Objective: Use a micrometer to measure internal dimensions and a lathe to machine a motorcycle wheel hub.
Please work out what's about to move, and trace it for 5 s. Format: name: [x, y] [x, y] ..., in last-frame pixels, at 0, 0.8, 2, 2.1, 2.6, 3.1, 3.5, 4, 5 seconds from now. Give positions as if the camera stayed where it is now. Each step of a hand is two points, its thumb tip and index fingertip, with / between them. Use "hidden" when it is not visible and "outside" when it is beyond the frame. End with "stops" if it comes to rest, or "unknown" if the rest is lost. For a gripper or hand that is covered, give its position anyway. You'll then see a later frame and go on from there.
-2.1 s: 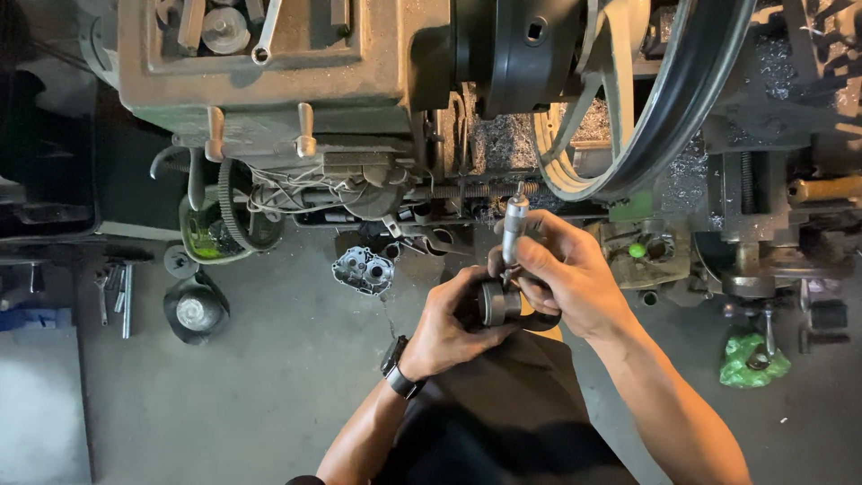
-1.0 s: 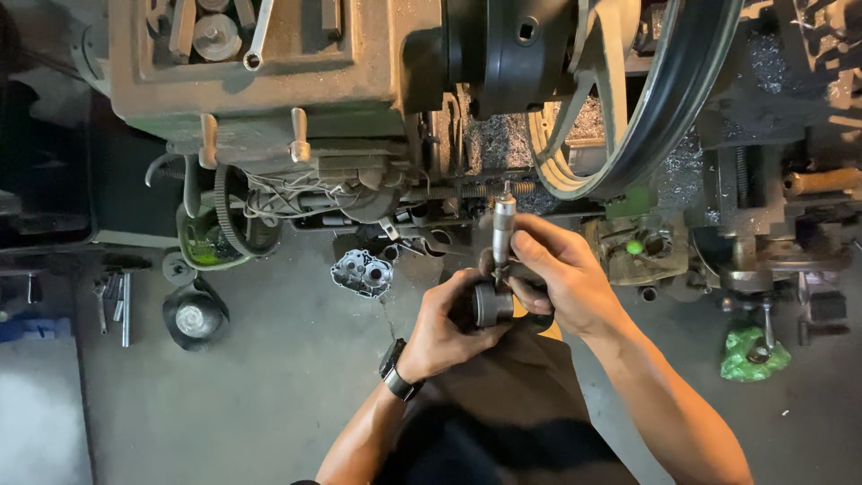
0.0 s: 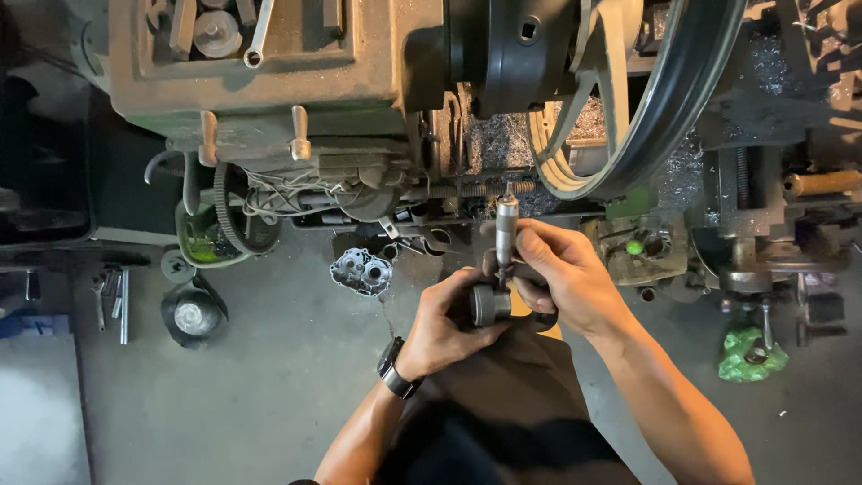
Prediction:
right hand: [523, 235]/[492, 236] [531, 243]/[494, 237] [517, 242]/[498, 244] [523, 236]/[491, 236] [527, 234]/[489, 228] [518, 242]/[498, 247] [528, 233]/[505, 248] [536, 231]/[497, 230] [536, 236]/[505, 247]

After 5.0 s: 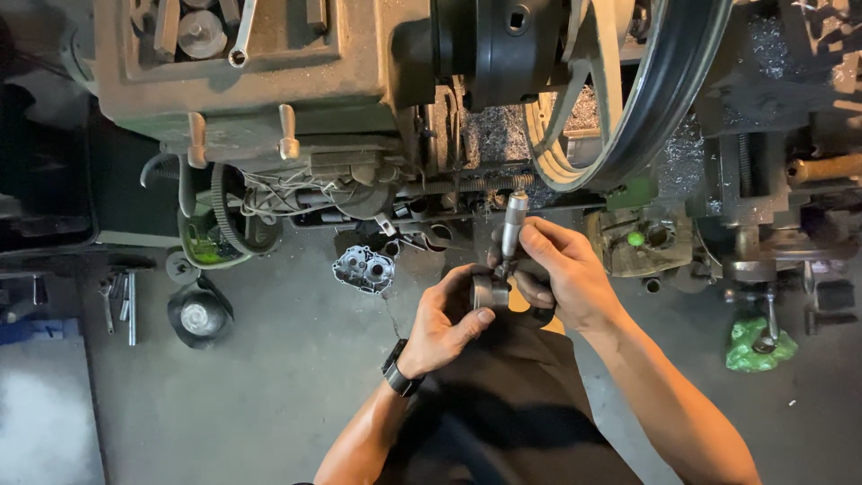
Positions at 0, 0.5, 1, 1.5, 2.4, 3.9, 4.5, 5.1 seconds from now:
micrometer with silver barrel: [510, 241] [506, 248] [506, 251] [509, 248] [510, 240] [516, 260] [516, 265] [514, 255]
short cylindrical metal bushing: [489, 292] [486, 289] [485, 293] [488, 293] [489, 290] [498, 308] [493, 294] [501, 298]
left hand: [493, 314]/[489, 271] [495, 314]/[484, 272] [497, 322]/[485, 273] [500, 322]/[486, 272] [501, 320]/[487, 276] [507, 340]/[495, 282] [503, 326]/[490, 272] [509, 328]/[497, 281]
right hand: [530, 228]/[499, 239] [533, 232]/[494, 231] [533, 236]/[493, 235] [527, 235]/[498, 247] [541, 219]/[505, 216] [540, 241]/[502, 238] [549, 240]/[510, 230] [538, 233]/[508, 228]

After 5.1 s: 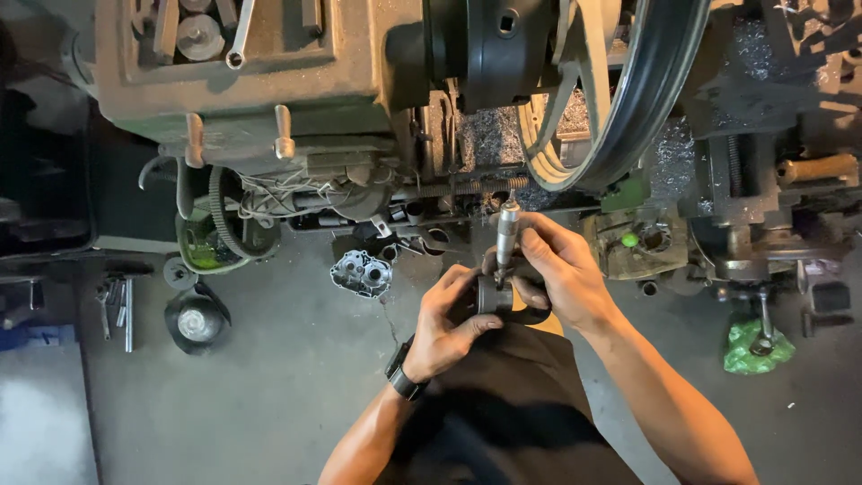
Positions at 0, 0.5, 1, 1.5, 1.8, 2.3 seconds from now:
micrometer with silver barrel: [505, 249] [512, 254] outside outside outside outside
short cylindrical metal bushing: [494, 295] [448, 271] [403, 279] [372, 298] [376, 279] [525, 267]
left hand: [503, 324]/[490, 278] [451, 284]/[449, 268] [408, 292]/[401, 267] [377, 308]/[365, 285] [382, 294]/[366, 263] [516, 281]/[492, 231]
right hand: [529, 229]/[501, 225] [544, 237]/[509, 218] outside outside outside [575, 246]/[582, 208]

